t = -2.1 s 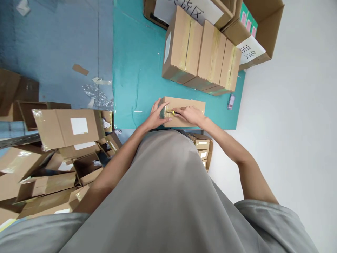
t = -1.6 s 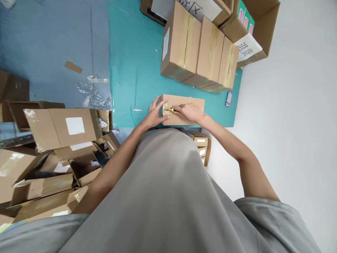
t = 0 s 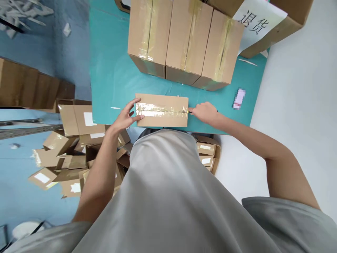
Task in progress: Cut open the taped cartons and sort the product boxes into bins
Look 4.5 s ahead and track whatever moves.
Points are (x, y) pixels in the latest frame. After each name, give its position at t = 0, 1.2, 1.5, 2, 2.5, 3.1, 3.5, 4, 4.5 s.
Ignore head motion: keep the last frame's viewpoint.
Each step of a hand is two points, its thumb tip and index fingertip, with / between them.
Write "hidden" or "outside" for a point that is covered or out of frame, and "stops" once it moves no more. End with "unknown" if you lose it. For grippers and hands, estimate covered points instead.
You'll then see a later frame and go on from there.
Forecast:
small brown cardboard carton: (162, 111) (151, 114) (148, 110) (152, 111) (154, 110) (153, 111) (153, 111) (154, 107) (157, 107)
yellow and black utility knife: (191, 112) (185, 120) (180, 112) (179, 108) (143, 123) (136, 118) (141, 133) (175, 123) (185, 117)
left hand: (146, 116)/(141, 99) (127, 115)/(126, 100) (122, 114)/(123, 99) (129, 97)/(135, 91) (137, 103)/(140, 97) (137, 103)/(140, 97) (136, 102)/(138, 96) (140, 97)/(142, 85) (137, 112)/(138, 85)
right hand: (194, 113)/(190, 112) (176, 112)/(180, 119) (169, 105)/(174, 114) (171, 106)/(177, 107) (135, 125)/(146, 115) (135, 127)/(143, 113) (140, 141)/(146, 128) (167, 124)/(176, 119) (178, 116)/(181, 123)

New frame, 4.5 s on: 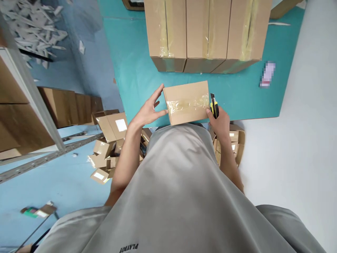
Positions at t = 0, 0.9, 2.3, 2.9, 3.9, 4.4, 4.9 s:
small brown cardboard carton: (187, 103) (185, 103) (184, 101) (175, 103) (185, 100) stops
yellow and black utility knife: (214, 108) (210, 108) (208, 112) (219, 120) (215, 94) (186, 103) (172, 104)
left hand: (172, 112)/(166, 85) (172, 109)/(163, 85) (200, 106)/(203, 105) (186, 110)/(189, 99) (159, 109)/(162, 101) (166, 110)/(165, 101) (167, 111)/(165, 101)
right hand: (207, 108)/(210, 114) (206, 110)/(206, 110) (208, 120)/(213, 109) (216, 122)/(216, 116) (213, 98)/(212, 99) (185, 104)/(183, 98) (173, 105)/(171, 102)

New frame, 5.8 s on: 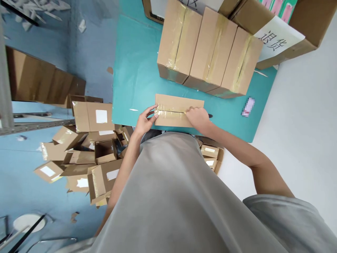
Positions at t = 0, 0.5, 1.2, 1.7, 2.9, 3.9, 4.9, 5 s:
small brown cardboard carton: (179, 112) (175, 112) (168, 108) (177, 118) (174, 118) (179, 115) stops
yellow and black utility knife: (187, 113) (213, 117) (201, 119) (203, 120) (159, 122) (179, 135) (202, 123) (202, 123)
left hand: (159, 115)/(158, 106) (154, 113)/(150, 105) (141, 110)/(135, 99) (160, 110)/(159, 100) (163, 111)/(166, 104) (169, 117)/(173, 95) (165, 113)/(166, 92) (164, 109)/(164, 90)
right hand: (192, 114)/(190, 115) (211, 119)/(209, 117) (193, 115)/(194, 116) (195, 119)/(198, 122) (160, 130)/(164, 122) (176, 138)/(178, 133) (197, 123)/(199, 123) (197, 122)/(199, 123)

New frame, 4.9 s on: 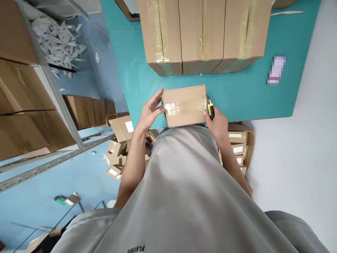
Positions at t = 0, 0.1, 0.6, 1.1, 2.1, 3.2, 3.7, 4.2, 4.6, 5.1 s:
small brown cardboard carton: (185, 106) (184, 106) (185, 107) (183, 108) (176, 107) (178, 108) (184, 106) (190, 104) (191, 102) (188, 103)
yellow and black utility knife: (211, 109) (211, 109) (213, 109) (215, 110) (163, 114) (182, 123) (213, 112) (215, 113) (212, 109) (210, 105)
left hand: (166, 110)/(163, 88) (164, 107)/(160, 87) (167, 111)/(166, 89) (168, 111)/(167, 89) (167, 98)/(168, 92) (161, 104)/(163, 92) (172, 112)/(164, 90) (202, 113)/(209, 103) (204, 109)/(208, 104) (203, 109)/(207, 103)
right hand: (205, 110)/(208, 110) (204, 110)/(208, 110) (205, 110)/(211, 112) (206, 110)/(212, 111) (165, 124)/(171, 110) (182, 128)/(188, 114) (211, 114)/(216, 104) (213, 115)/(213, 105) (212, 114)/(210, 102) (208, 113)/(211, 96)

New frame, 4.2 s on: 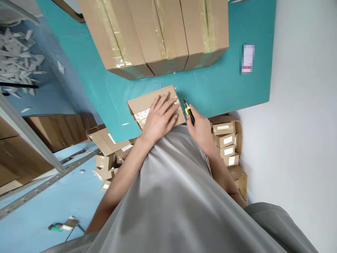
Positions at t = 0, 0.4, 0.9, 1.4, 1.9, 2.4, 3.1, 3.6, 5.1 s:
small brown cardboard carton: (156, 110) (158, 108) (156, 109) (157, 115) (155, 115) (156, 113) (157, 112) (158, 112) (158, 101)
yellow and black utility knife: (190, 113) (185, 111) (181, 107) (186, 121) (185, 115) (186, 117) (197, 94) (200, 99) (200, 99)
left hand: (176, 116)/(182, 104) (178, 111)/(182, 105) (177, 111)/(181, 104) (179, 114)/(182, 108) (178, 113)/(183, 108) (179, 113)/(182, 107) (177, 113)/(180, 105) (177, 113)/(180, 107) (134, 106)/(133, 104)
right hand: (189, 116)/(188, 105) (187, 115)/(184, 102) (183, 115)/(183, 96) (188, 128)/(190, 117) (187, 119)/(186, 104) (187, 123)/(191, 108) (194, 98)/(193, 88) (182, 102)/(170, 86) (192, 95)/(189, 95)

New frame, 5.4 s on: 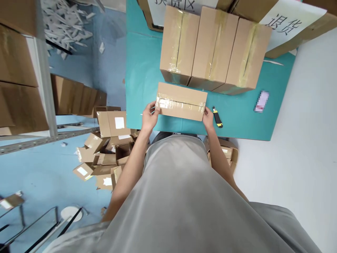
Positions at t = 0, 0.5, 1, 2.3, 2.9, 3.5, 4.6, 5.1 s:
small brown cardboard carton: (181, 103) (181, 105) (181, 110) (180, 106) (180, 115) (178, 102) (173, 107) (177, 113)
green and pink product box: hidden hidden hidden (185, 106) (185, 106) (181, 101) (172, 101) (180, 110)
left hand: (162, 105)/(158, 102) (157, 101)/(157, 107) (162, 106)/(158, 115) (177, 125)/(176, 109) (164, 122)/(157, 113) (166, 107)/(171, 83) (171, 111)/(166, 92) (176, 116)/(173, 95)
right hand: (200, 107)/(199, 106) (204, 104)/(203, 106) (201, 109)/(203, 109) (185, 112)/(191, 88) (213, 115)/(215, 109) (191, 107)/(187, 98) (182, 109)/(190, 96) (205, 92)/(222, 72)

